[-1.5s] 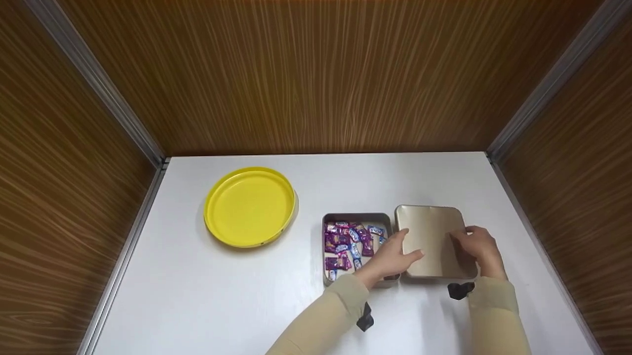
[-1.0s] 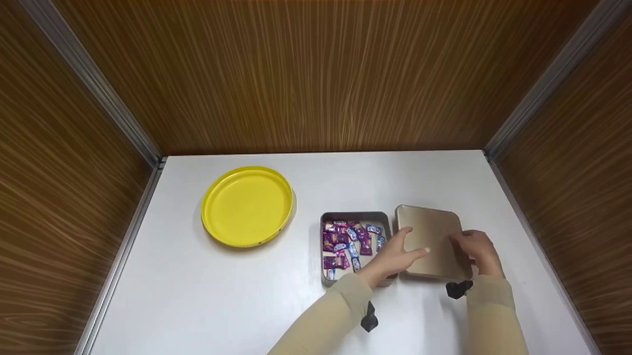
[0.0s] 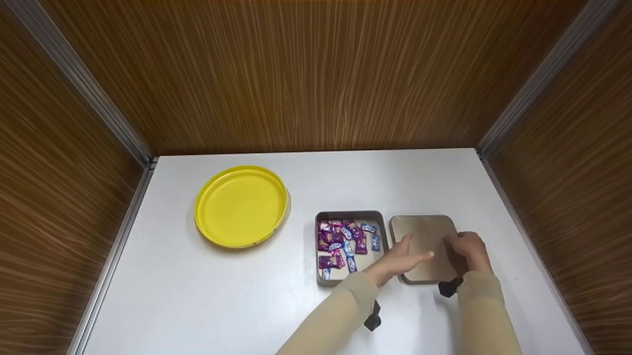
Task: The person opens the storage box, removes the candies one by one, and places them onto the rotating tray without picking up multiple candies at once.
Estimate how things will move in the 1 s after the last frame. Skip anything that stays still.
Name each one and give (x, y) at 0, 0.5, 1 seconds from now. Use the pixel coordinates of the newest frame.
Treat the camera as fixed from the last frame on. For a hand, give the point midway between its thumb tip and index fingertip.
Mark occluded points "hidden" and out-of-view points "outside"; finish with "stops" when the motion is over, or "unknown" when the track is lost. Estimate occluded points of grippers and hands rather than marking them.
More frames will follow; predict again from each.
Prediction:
right hand: (459, 237) (461, 237) (451, 221)

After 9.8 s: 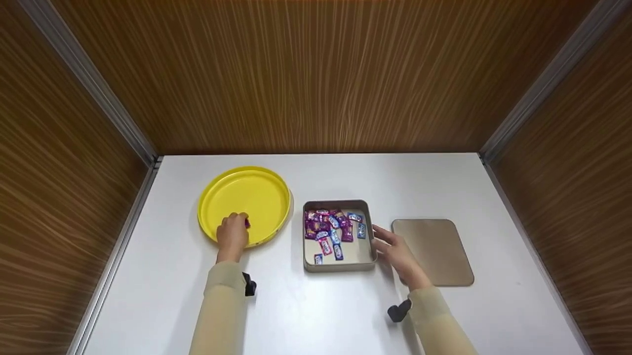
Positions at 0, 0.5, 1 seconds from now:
left hand: (252, 221) (256, 215) (291, 217)

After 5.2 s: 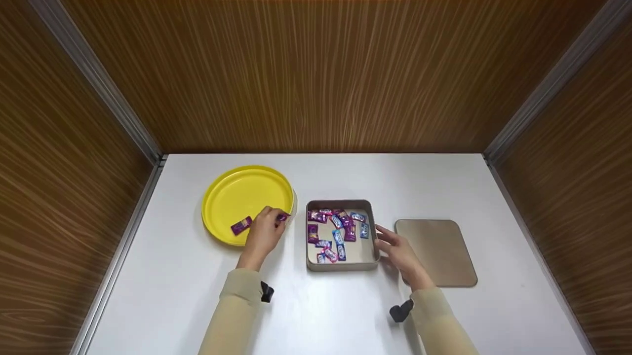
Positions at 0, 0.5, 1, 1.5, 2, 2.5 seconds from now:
purple wrapped candy: (281, 217) (249, 213) (238, 216) (235, 218) stops
left hand: (290, 216) (257, 212) (243, 212) (254, 209) (288, 211) (321, 227)

